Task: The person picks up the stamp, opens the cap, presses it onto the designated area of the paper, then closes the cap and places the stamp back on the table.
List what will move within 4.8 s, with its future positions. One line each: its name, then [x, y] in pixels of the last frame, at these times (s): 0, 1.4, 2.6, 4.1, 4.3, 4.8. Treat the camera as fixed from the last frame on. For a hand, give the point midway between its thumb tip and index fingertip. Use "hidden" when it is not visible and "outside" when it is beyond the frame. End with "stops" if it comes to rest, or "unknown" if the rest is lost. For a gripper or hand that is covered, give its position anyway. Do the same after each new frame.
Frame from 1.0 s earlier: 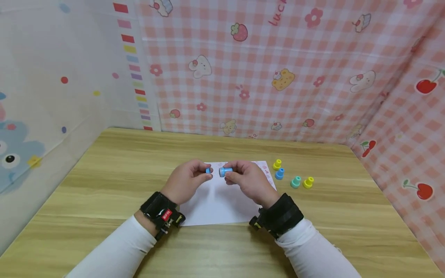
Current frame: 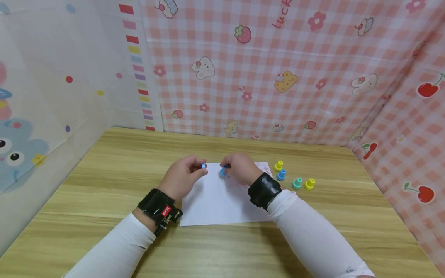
blue stamp cap: [204, 166] [205, 166] [205, 167] [214, 176] [214, 177] [221, 179]
left hand: [207, 166] [207, 167] [209, 167] [217, 175] [217, 177] [221, 176]
right hand: [221, 167] [219, 170] [221, 163] [219, 175] [219, 176] [227, 176]

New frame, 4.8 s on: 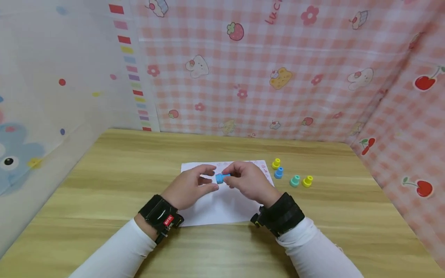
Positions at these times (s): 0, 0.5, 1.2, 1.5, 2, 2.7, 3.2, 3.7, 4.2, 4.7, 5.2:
blue stamp: [222, 178] [285, 173] [304, 187] [302, 189] stops
blue stamp: [279, 173] [279, 173] [279, 173] [279, 173] [279, 173] [279, 173] [279, 173] [277, 173] [272, 168] [250, 164] [231, 170]
left hand: [216, 175] [205, 170] [197, 173] stops
right hand: [223, 175] [278, 171] [296, 182] [295, 185] [294, 187] [287, 170] [274, 167] [273, 168] [268, 164] [251, 162] [233, 167]

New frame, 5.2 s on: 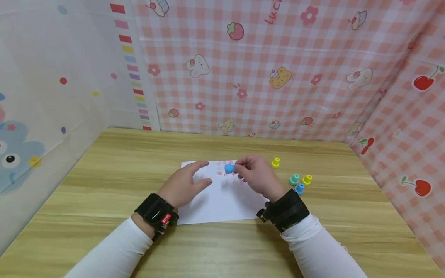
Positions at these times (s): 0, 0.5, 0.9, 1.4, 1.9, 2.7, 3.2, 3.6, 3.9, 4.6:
blue stamp: [231, 168] [221, 174] [218, 175] stops
left hand: [210, 169] [217, 172] [217, 175] stops
right hand: [233, 166] [223, 172] [219, 173] [218, 175] stops

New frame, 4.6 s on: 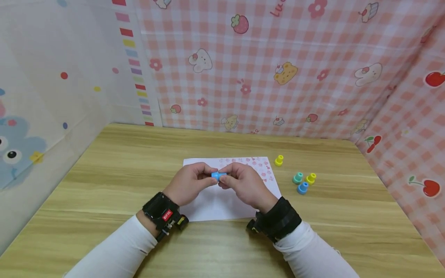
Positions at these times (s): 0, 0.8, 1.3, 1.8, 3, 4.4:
blue stamp: [219, 176] [220, 176] [230, 162] [222, 169] [221, 173] [216, 170]
blue stamp cap: [212, 176] [213, 175] [197, 159] [194, 160] [198, 162] [211, 170]
left hand: [218, 176] [217, 175] [201, 160] [198, 159] [202, 162] [215, 169]
right hand: [218, 175] [219, 174] [227, 159] [220, 165] [217, 170] [218, 169]

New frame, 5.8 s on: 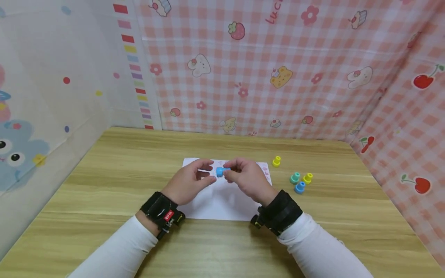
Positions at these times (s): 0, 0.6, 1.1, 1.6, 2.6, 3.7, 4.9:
blue stamp: [222, 171] [267, 157] [298, 161] [314, 177] [312, 188] stops
left hand: [215, 169] [205, 163] [201, 163] unknown
right hand: [222, 169] [265, 155] [295, 159] [309, 173] [306, 184] [279, 153] [273, 156]

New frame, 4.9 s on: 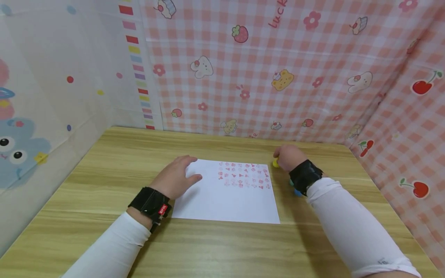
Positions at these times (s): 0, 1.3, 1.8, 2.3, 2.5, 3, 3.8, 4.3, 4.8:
yellow stamp: [276, 162] [238, 164] [221, 174] [217, 175] [216, 175] [217, 175] [223, 171] [220, 177] [221, 180]
yellow stamp cap: hidden hidden [216, 175] [211, 175] [210, 175] [211, 175] [204, 168] stops
left hand: [200, 166] [208, 168] [215, 172] [216, 174] [216, 175] [215, 176] [208, 168] stops
right hand: [273, 158] [238, 164] [221, 173] [218, 176] [216, 176] [217, 177] [222, 168] [219, 174] [219, 177]

